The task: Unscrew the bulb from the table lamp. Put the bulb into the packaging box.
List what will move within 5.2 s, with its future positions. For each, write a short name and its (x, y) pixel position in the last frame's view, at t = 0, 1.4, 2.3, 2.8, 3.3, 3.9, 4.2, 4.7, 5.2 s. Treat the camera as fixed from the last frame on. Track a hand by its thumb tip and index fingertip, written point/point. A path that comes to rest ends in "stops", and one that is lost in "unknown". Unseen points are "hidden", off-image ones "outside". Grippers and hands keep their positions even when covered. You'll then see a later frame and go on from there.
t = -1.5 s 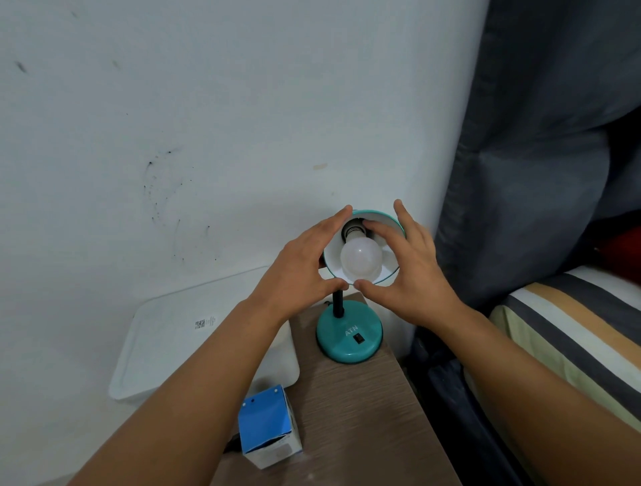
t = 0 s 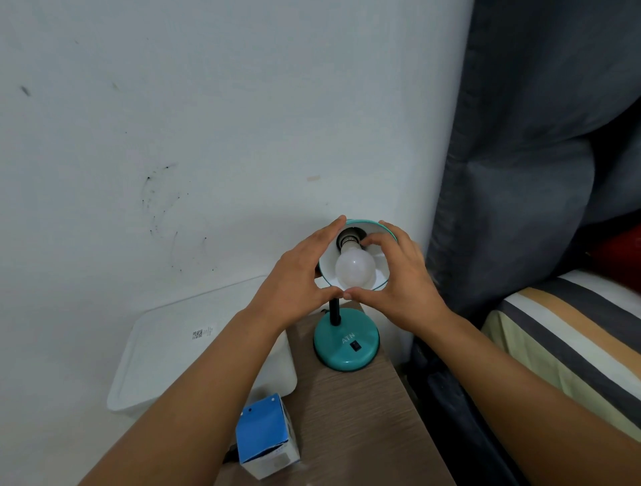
white light bulb: (355, 267) (363, 268) (437, 427) (414, 478) (360, 402) (347, 401) (342, 415) stops
left hand: (350, 291)/(342, 217) (346, 291)/(345, 218) (344, 373)/(322, 309) (362, 471)/(331, 408) (364, 440)/(332, 387) (363, 439)/(326, 392) (360, 444)/(324, 398) outside (256, 466)/(228, 426)
right hand: (344, 292)/(361, 240) (351, 296)/(357, 244) (413, 432)/(424, 364) (401, 482)/(410, 431) (360, 422)/(366, 379) (354, 420)/(359, 368) (355, 432)/(360, 372) (331, 441)/(328, 404) (267, 453)/(269, 404)

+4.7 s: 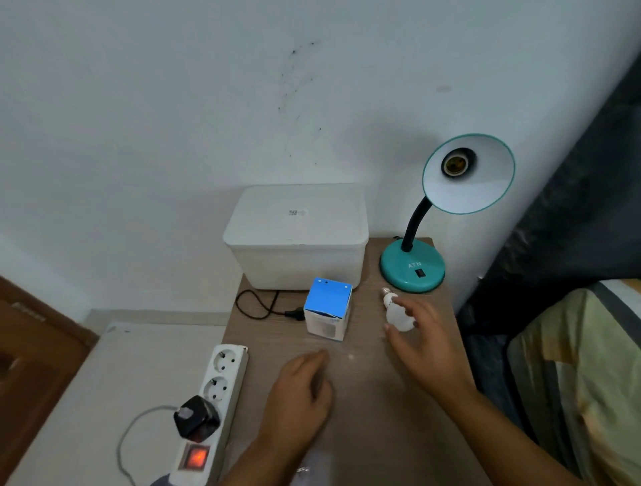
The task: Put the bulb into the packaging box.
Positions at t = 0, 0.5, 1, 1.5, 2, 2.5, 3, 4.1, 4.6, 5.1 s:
blue and white bulb box: (327, 309) (328, 308) (333, 312) (334, 312) (336, 315) (337, 315) (338, 316) (339, 316) stops
left hand: (328, 380)/(326, 348) (321, 321)/(303, 289) (325, 327)/(314, 295) (326, 321)/(318, 291) (327, 321)/(316, 291) (328, 325)/(318, 293) (337, 333)/(326, 301) (335, 325)/(312, 269) (336, 325)/(314, 259) (334, 331)/(316, 253)
right hand: (387, 325)/(393, 298) (333, 315)/(340, 284) (336, 317)/(342, 285) (339, 313)/(341, 283) (345, 302)/(338, 289) (334, 315)/(340, 289) (335, 317)/(342, 290) (341, 272)/(339, 277) (341, 307)/(353, 288) (332, 319)/(344, 290)

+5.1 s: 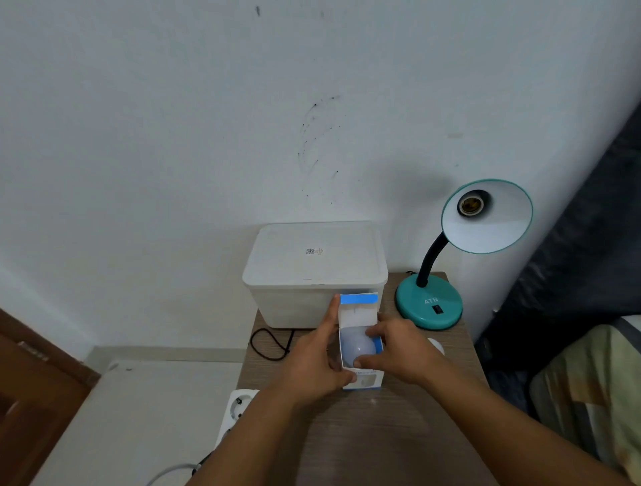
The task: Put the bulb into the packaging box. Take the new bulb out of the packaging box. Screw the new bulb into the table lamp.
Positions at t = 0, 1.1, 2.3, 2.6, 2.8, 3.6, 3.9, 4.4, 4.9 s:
white light bulb: (359, 348) (405, 335) (433, 361) (449, 373) (467, 372) (525, 249) (500, 225) (488, 219) (483, 220)
blue and white bulb box: (361, 353) (367, 356) (367, 358) (368, 358) (369, 359) (378, 352) stops
left hand: (356, 374)/(336, 293) (360, 373)/(346, 303) (364, 361)/(356, 351) (366, 360)/(357, 351) (364, 352)/(353, 341) (475, 270)/(459, 186) (470, 254)/(465, 180) (465, 250)/(466, 183) (465, 249)/(466, 181)
right hand: (353, 361)/(362, 329) (401, 355)/(416, 321) (431, 383)/(445, 341) (445, 397)/(456, 349) (458, 398)/(475, 350) (500, 279)/(533, 232) (481, 251)/(505, 213) (469, 244)/(494, 205) (475, 247)/(486, 202)

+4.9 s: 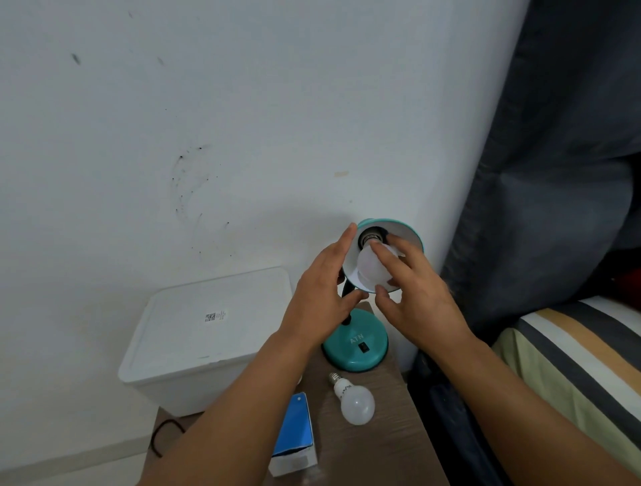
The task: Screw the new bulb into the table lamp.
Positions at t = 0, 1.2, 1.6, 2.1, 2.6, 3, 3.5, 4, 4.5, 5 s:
right hand: (376, 288)/(377, 241) (379, 290)/(383, 246) (375, 288)/(387, 248) (378, 290)/(382, 248) (367, 294)/(381, 239) (370, 295)/(379, 239) (374, 290)/(382, 243) (378, 286)/(380, 240) (382, 276)/(390, 230) (377, 291)/(381, 243)

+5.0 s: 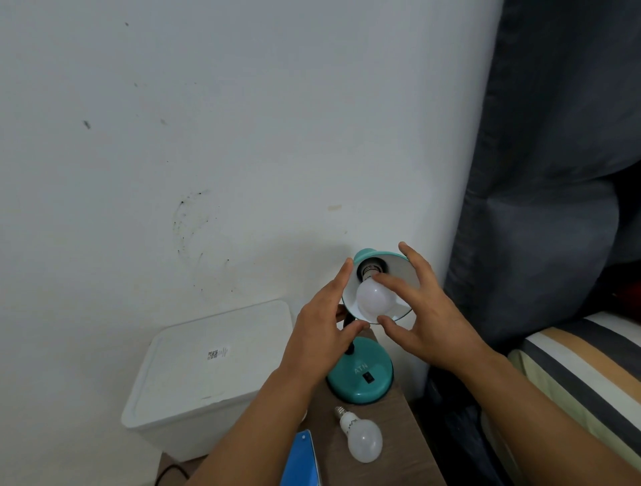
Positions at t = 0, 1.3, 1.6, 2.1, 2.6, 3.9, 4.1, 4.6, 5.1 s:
left hand: (369, 321)/(349, 260) (370, 322)/(351, 261) (372, 321)/(351, 261) (371, 322)/(351, 263) (372, 323)/(354, 263) (374, 323)/(353, 265) (374, 323)/(357, 264) (355, 338)/(326, 267) (203, 408)/(183, 366)
right hand: (374, 321)/(375, 273) (374, 325)/(381, 269) (373, 324)/(385, 269) (378, 321)/(380, 272) (373, 323)/(388, 276) (372, 322)/(377, 269) (370, 317)/(386, 274) (385, 330)/(398, 272) (284, 404)/(288, 356)

